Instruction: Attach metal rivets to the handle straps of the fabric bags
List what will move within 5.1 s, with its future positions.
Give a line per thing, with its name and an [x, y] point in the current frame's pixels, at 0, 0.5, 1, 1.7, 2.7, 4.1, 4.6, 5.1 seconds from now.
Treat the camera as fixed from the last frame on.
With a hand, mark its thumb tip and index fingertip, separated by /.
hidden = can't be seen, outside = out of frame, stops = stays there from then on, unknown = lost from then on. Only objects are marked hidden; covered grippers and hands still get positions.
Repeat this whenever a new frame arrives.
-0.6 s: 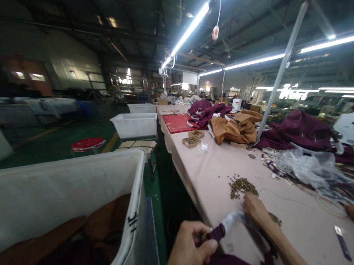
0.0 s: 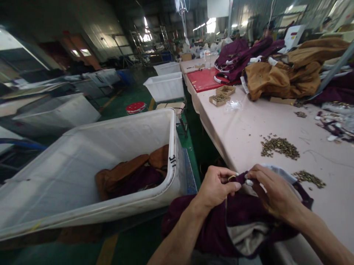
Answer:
left hand: [245, 188]/[243, 184] [245, 190]/[245, 181] [246, 194]/[249, 182] [240, 187]/[242, 185] [254, 205]/[251, 202] [253, 203]/[250, 198] [248, 206]/[247, 203] [246, 206]/[246, 203]
right hand: [254, 183]/[248, 182] [255, 184]/[248, 184] [258, 185]/[256, 190] [253, 187]/[249, 185] [317, 183]/[315, 186] unknown

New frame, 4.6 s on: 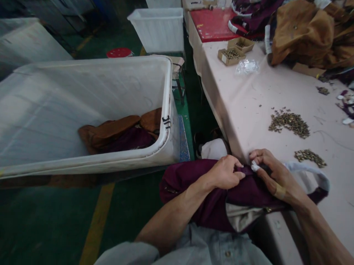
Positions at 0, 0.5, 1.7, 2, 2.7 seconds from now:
left hand: [245, 177]/[243, 174] [242, 177]/[242, 174] [248, 201]/[251, 183] [251, 206]/[254, 191] [220, 220]/[217, 173]
right hand: [258, 168]/[255, 166] [251, 175]/[249, 175] [255, 193]/[252, 186] [268, 211]/[261, 195] [269, 197]/[264, 184]

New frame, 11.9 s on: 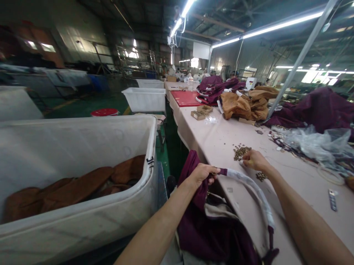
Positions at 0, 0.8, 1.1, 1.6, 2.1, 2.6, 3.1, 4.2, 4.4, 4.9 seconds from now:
left hand: [221, 171]/[217, 174] [220, 173]/[218, 174] [220, 173]/[219, 174] [220, 174]/[220, 176] [220, 176]/[220, 178] [219, 176]/[220, 176] [220, 176]/[220, 176] [222, 179]/[222, 176] stops
right hand: [243, 163]/[245, 164] [236, 161]/[241, 163] [238, 161]/[242, 162] [240, 164]/[244, 166] [241, 163]/[239, 163] [228, 177]/[222, 176] [225, 177]/[223, 177] [227, 176]/[225, 175] stops

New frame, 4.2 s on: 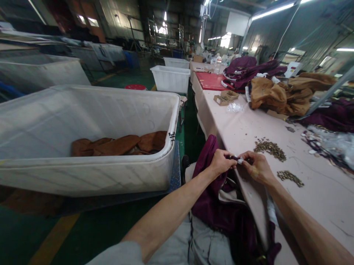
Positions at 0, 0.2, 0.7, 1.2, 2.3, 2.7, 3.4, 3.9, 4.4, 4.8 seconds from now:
left hand: [237, 163]/[238, 161] [237, 164]/[238, 161] [237, 165]/[239, 161] [243, 165]/[241, 162] [244, 166]/[246, 163] [244, 163]/[245, 161] [240, 166]/[241, 163] stops
right hand: [243, 162]/[241, 161] [243, 163]/[240, 162] [245, 163]/[243, 162] [246, 166]/[244, 162] [252, 168]/[246, 161] [251, 167]/[245, 160] [248, 168]/[244, 163] [243, 165]/[243, 165] [243, 164]/[243, 164] [248, 166]/[246, 161]

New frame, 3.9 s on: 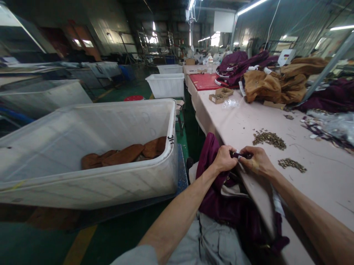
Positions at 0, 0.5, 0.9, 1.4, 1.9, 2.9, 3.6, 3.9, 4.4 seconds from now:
left hand: [236, 160]/[238, 156] [240, 159]/[238, 158] [238, 158]/[237, 156] [238, 158]/[239, 157] [238, 159]/[241, 154] [241, 157]/[243, 153] [245, 159]/[243, 157] [247, 157]/[246, 159] [251, 167]/[250, 168]
right hand: [241, 158]/[241, 158] [240, 157]/[240, 157] [245, 158]/[243, 154] [242, 159]/[243, 159] [244, 160]/[247, 160] [250, 157]/[245, 154] [252, 155]/[247, 152] [260, 157]/[255, 156] [296, 159]/[291, 160]

